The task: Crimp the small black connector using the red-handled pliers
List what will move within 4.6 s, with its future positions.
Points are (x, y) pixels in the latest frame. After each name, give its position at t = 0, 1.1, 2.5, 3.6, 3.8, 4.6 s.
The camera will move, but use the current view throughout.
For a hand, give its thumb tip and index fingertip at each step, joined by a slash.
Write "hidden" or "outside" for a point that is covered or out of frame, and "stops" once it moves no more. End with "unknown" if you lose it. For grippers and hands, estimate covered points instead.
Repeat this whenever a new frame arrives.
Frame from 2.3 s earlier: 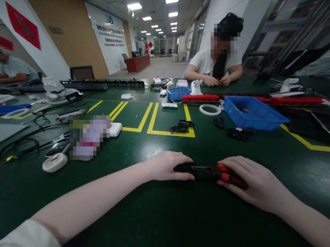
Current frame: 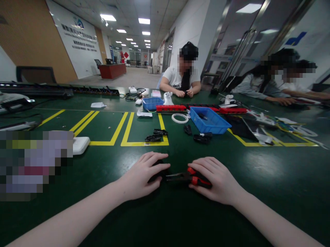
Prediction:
small black connector: (157, 176) (159, 175) (159, 181) (161, 179) (162, 179) (160, 183)
left hand: (159, 176)/(171, 166) (161, 181)/(166, 174) (165, 189)/(171, 169) (154, 174)/(173, 163) (156, 177)/(172, 168) (165, 191)/(174, 172)
right hand: (191, 182)/(188, 167) (191, 189)/(185, 170) (193, 181)/(188, 164) stops

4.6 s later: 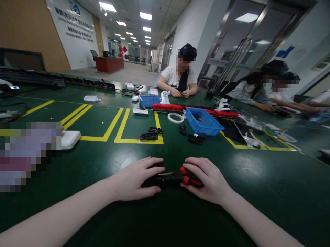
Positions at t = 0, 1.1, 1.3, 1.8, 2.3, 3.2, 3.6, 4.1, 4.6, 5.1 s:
left hand: (158, 189)/(167, 170) (157, 188)/(165, 176) (155, 187)/(165, 177) (154, 184)/(163, 178) (156, 182)/(162, 179) (156, 181)/(163, 178) (156, 182)/(162, 179) (155, 183)/(161, 178) stops

